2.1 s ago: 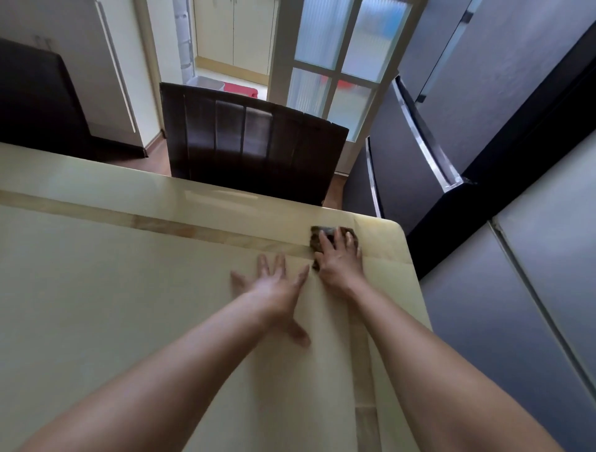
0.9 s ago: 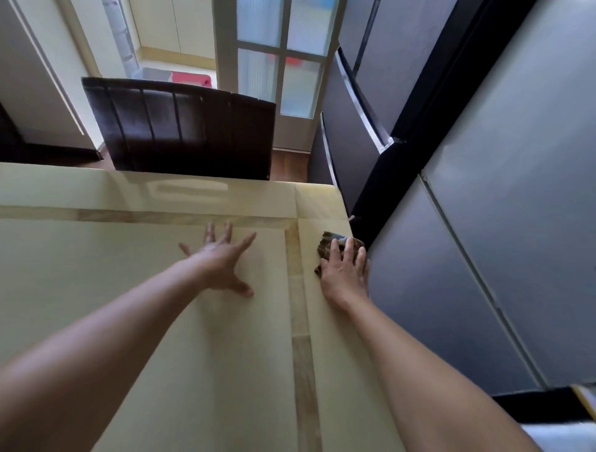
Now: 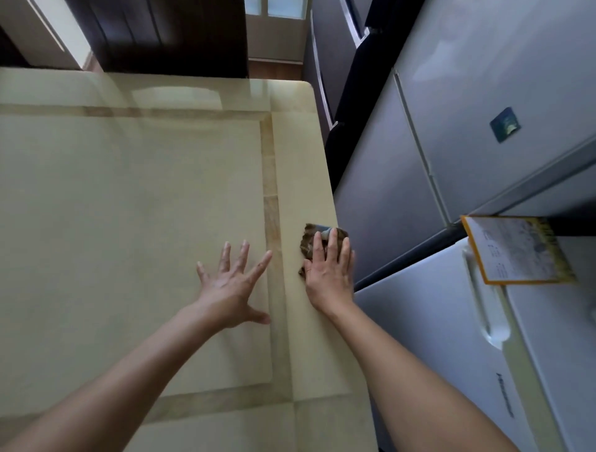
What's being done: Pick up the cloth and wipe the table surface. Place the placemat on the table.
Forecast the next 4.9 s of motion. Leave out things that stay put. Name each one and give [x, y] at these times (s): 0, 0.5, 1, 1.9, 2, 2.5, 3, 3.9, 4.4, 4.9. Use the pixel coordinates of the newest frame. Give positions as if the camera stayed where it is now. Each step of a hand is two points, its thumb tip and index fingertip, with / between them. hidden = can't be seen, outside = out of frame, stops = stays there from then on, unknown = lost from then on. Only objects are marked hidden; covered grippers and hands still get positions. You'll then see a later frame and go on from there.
brown cloth: [323, 242] [335, 317] [347, 406] outside outside hidden hidden hidden hidden hidden
left hand: [272, 318]/[270, 248] [277, 378]/[270, 300] [272, 388]/[269, 311] outside outside unknown
right hand: [307, 257]/[320, 230] [319, 337]/[331, 302] [319, 436]/[341, 392] outside outside unknown

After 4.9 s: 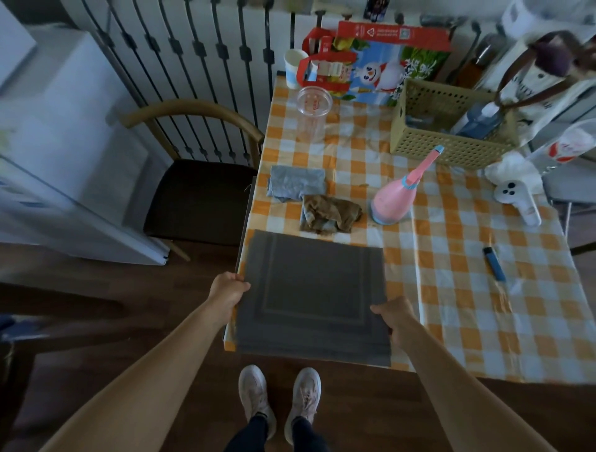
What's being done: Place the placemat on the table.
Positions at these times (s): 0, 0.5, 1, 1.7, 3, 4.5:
gray woven placemat: [314, 294] [314, 294] [306, 282] [104, 288] outside outside
left hand: [248, 285]/[246, 281] [253, 285]/[253, 282] [240, 280]/[245, 267] [1, 348]/[3, 321] outside outside
right hand: [370, 309]/[375, 308] [370, 311]/[380, 300] [371, 290]/[370, 278] [208, 235]/[202, 227] outside outside

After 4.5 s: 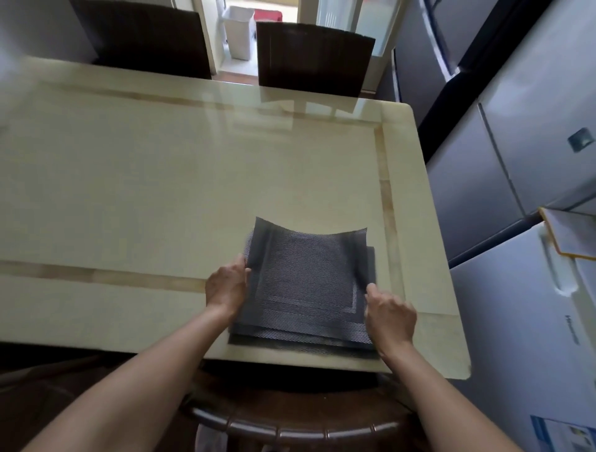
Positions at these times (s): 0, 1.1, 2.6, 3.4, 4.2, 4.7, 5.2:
gray woven placemat: [306, 282] [183, 203] [127, 153] [127, 147] [121, 140] [96, 125] [96, 125]
left hand: [245, 265]/[240, 270] [38, 195]/[43, 177] [15, 134]/[15, 115] [19, 128]/[16, 110] [29, 133]/[34, 120] [80, 152]/[89, 142] [193, 217]/[199, 207]
right hand: [378, 319]/[374, 314] [204, 189]/[203, 195] [112, 140]/[123, 126] [114, 132]/[121, 122] [94, 139]/[97, 134] [124, 158]/[132, 146] [254, 222]/[261, 208]

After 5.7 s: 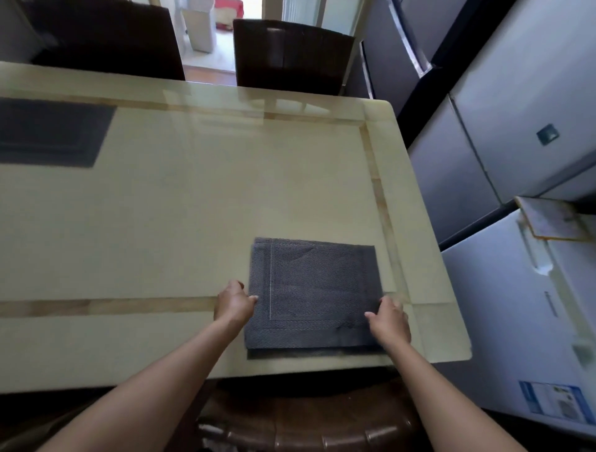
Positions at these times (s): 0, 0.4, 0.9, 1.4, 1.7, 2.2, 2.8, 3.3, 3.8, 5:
gray woven placemat: [315, 294] [316, 294] [315, 294] [322, 216] [318, 187] [315, 170] [311, 160] [311, 160] [313, 157] [318, 150]
gray woven placemat: hidden hidden hidden [302, 299] [302, 299] [302, 299] [302, 299] [302, 299] [302, 299] [315, 286]
left hand: [256, 294]/[241, 287] [254, 295]/[249, 288] [251, 304]/[255, 278] [265, 214]/[268, 195] [271, 178]/[274, 166] [275, 175]/[275, 156] [275, 170]/[272, 148] [274, 171]/[271, 148] [281, 167]/[282, 148] [260, 305]/[246, 298]
right hand: [368, 310]/[382, 303] [362, 313]/[386, 306] [382, 310]/[385, 309] [388, 222]/[392, 223] [377, 184]/[380, 186] [368, 170]/[364, 170] [366, 164]/[363, 154] [366, 164]/[364, 153] [365, 168]/[360, 160] [367, 323]/[387, 315]

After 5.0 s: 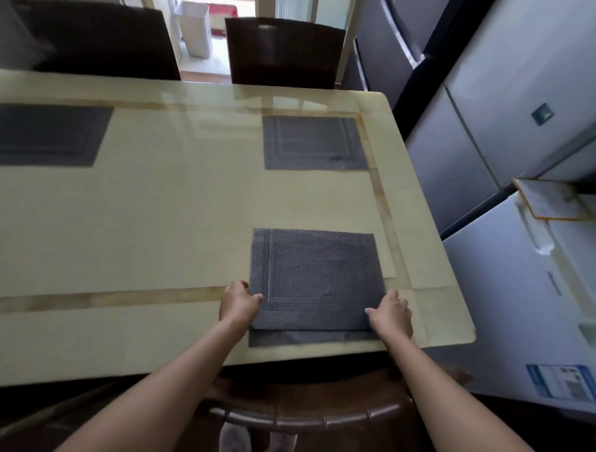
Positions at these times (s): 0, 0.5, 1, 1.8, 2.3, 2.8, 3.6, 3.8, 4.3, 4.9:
gray woven placemat: [317, 279] [316, 275] [249, 241] [81, 242] [60, 243] [61, 249] [56, 249] [54, 249] [50, 249] [37, 230]
left hand: [260, 293]/[247, 287] [256, 288]/[254, 287] [159, 263]/[156, 261] outside outside outside outside outside outside outside
right hand: [368, 308]/[388, 300] [384, 299]/[386, 298] [299, 260]/[303, 262] [55, 257]/[56, 260] [26, 254]/[38, 262] [34, 266]/[50, 274] [31, 264]/[51, 272] [30, 264]/[50, 272] [28, 264]/[52, 266] [15, 271]/[20, 247]

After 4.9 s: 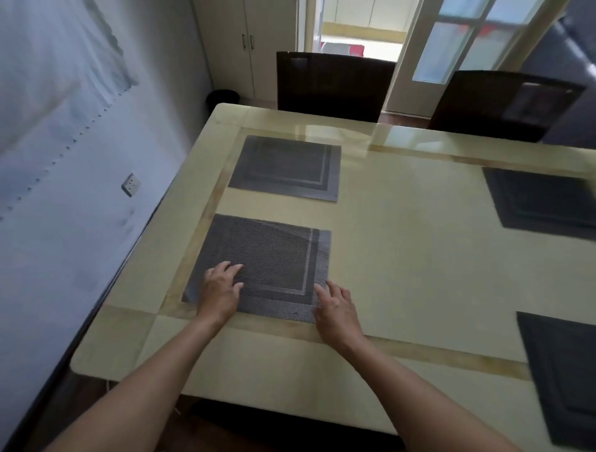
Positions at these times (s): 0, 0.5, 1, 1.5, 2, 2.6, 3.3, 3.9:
gray woven placemat: [565, 377] [565, 377] [524, 370] [531, 353] [541, 315] [558, 319] [592, 323] outside
left hand: [240, 280]/[238, 261] [440, 326]/[430, 304] [560, 372]/[532, 364] [552, 344]/[542, 341] [543, 303]/[532, 300] [541, 305]/[533, 303] [571, 328]/[560, 304] [583, 332]/[559, 307]
right hand: [319, 304]/[316, 279] [510, 338]/[506, 312] outside outside outside outside outside outside

